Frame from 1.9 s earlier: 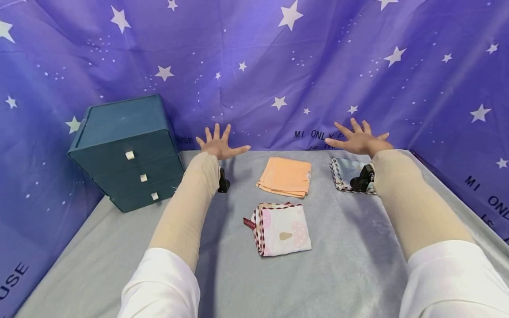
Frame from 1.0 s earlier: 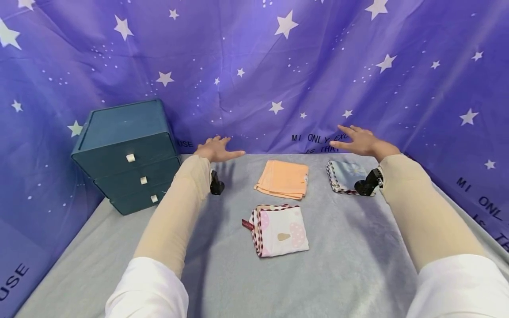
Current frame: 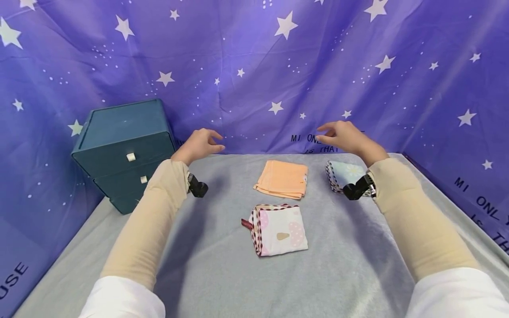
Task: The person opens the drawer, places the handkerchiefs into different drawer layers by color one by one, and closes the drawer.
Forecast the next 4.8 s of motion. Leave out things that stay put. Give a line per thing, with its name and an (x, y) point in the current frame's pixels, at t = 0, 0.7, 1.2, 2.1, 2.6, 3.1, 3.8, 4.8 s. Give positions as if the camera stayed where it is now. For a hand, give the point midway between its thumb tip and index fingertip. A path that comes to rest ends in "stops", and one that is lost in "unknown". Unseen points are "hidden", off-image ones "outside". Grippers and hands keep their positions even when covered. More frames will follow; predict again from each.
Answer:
left hand: (227, 144) (219, 143) (211, 141) (181, 141) (163, 141) (144, 143) (114, 145) (71, 150)
right hand: (321, 134) (294, 134) (275, 134) (242, 135) (225, 138) (212, 146) (187, 157) (155, 162)

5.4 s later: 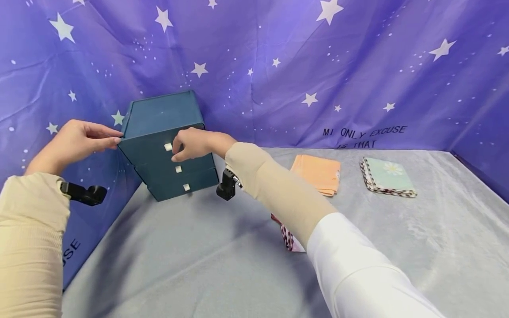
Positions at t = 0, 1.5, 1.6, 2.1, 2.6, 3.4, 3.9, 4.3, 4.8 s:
teal plastic drawer with white knob: (165, 147) (164, 149) (165, 150) (165, 154) (166, 159) (167, 171) (167, 175) (168, 177) (167, 183)
right hand: (175, 158) (177, 153) (177, 155) (178, 159) (180, 165) (181, 180) (182, 183) (183, 185) (185, 192)

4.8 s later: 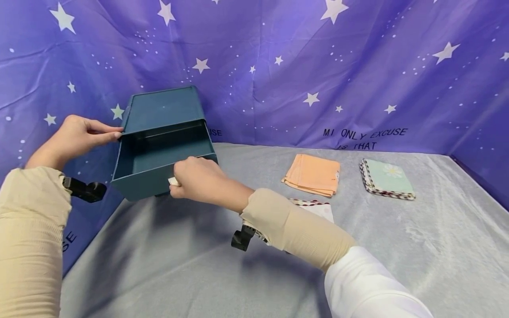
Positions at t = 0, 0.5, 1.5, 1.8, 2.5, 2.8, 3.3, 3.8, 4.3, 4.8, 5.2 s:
right hand: (184, 188) (195, 187) (233, 183) (244, 184) (272, 186) (283, 187) (296, 186) (308, 192) (325, 200) (336, 216) (334, 220)

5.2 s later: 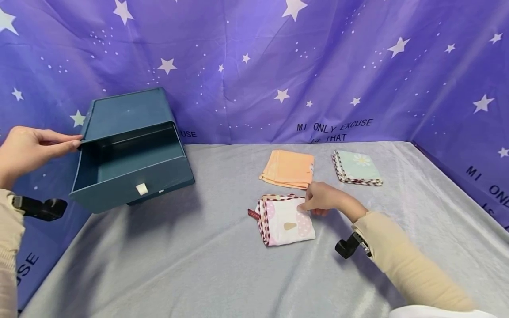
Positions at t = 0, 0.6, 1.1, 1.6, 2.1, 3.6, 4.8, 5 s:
white and pink handkerchief with checkered trim: (285, 220) (283, 218) (284, 217) (285, 216) (286, 216) (282, 207) (251, 186) (247, 177)
right hand: (310, 212) (306, 214) (306, 211) (306, 206) (305, 201) (291, 186) (267, 162) (262, 157)

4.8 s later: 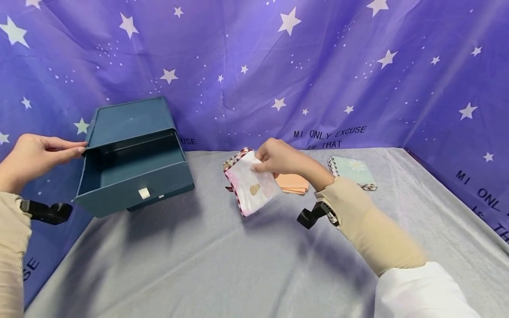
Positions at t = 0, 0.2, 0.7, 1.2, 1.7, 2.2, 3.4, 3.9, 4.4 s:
white and pink handkerchief with checkered trim: (251, 182) (247, 175) (236, 166) (225, 153) (210, 137) (199, 128) (181, 112) (159, 114) (136, 120)
right hand: (264, 166) (261, 161) (248, 154) (236, 141) (223, 123) (209, 114) (192, 98) (174, 100) (151, 107)

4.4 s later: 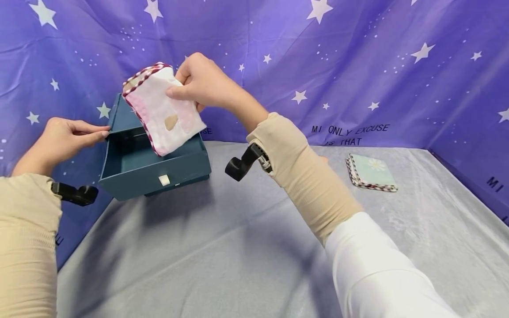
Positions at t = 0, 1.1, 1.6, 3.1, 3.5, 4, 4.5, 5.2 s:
white and pink handkerchief with checkered trim: (162, 109) (146, 129) (153, 141) (160, 151) (160, 151) (165, 153) stops
right hand: (177, 96) (160, 120) (169, 130) (177, 145) (182, 139) (185, 139) (194, 138) (205, 155)

